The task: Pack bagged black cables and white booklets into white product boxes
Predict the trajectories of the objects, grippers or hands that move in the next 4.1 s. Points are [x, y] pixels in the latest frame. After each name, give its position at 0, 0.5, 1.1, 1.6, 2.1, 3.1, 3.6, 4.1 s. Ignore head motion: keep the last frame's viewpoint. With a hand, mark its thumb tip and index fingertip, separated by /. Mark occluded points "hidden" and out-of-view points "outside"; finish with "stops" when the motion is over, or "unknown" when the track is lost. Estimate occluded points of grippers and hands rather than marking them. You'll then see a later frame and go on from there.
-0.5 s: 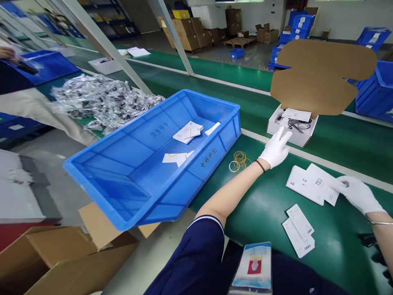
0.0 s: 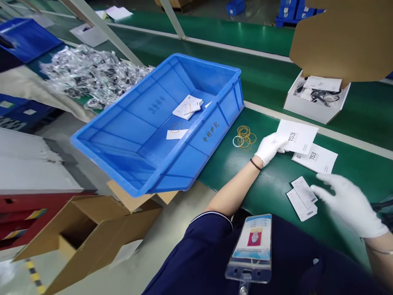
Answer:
white TS3 booklet: [296, 137] [298, 145] [267, 151] [266, 150] [318, 169] [342, 181] [339, 200] [334, 190]
small white card: [305, 191] [304, 191] [314, 201] [300, 200] [327, 176] [348, 173] [342, 190] [357, 183]
bagged black cable: hidden hidden hidden hidden hidden hidden [320, 176] outside
left hand: [292, 140]/[290, 138] [285, 145]/[283, 146] [256, 152]/[257, 151] [256, 153]/[257, 151] [307, 176]/[308, 172] [325, 179]/[336, 173] [326, 196]/[331, 193] [319, 188]/[331, 175]
right hand: [314, 185]/[317, 174] [306, 198]/[296, 180] [307, 192]/[300, 188] [295, 191]/[294, 188] [319, 169]/[315, 173] [351, 197]/[345, 193] [337, 176]/[329, 178] outside/[392, 170]

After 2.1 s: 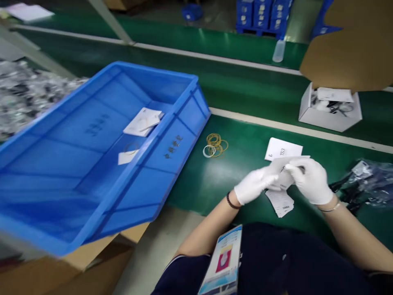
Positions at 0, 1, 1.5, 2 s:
white TS3 booklet: [287, 166] [309, 173] [309, 192] [302, 184]
small white card: [285, 176] [299, 171] [298, 187] [301, 181]
bagged black cable: hidden hidden [292, 172] [375, 165]
left hand: [279, 176]/[281, 171] [295, 175]/[304, 167] [297, 191]/[303, 186] [290, 185]/[299, 169]
right hand: [289, 167]/[287, 171] [319, 186]/[313, 184] [305, 170]/[300, 172] [359, 149]/[343, 156]

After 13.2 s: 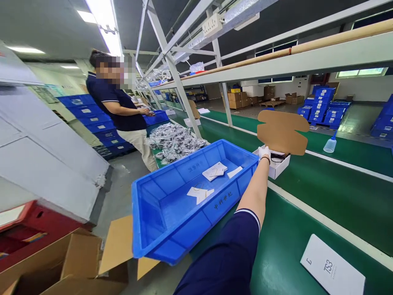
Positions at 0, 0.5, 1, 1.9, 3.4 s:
white TS3 booklet: [332, 269] [332, 269] [332, 269] [332, 269] outside

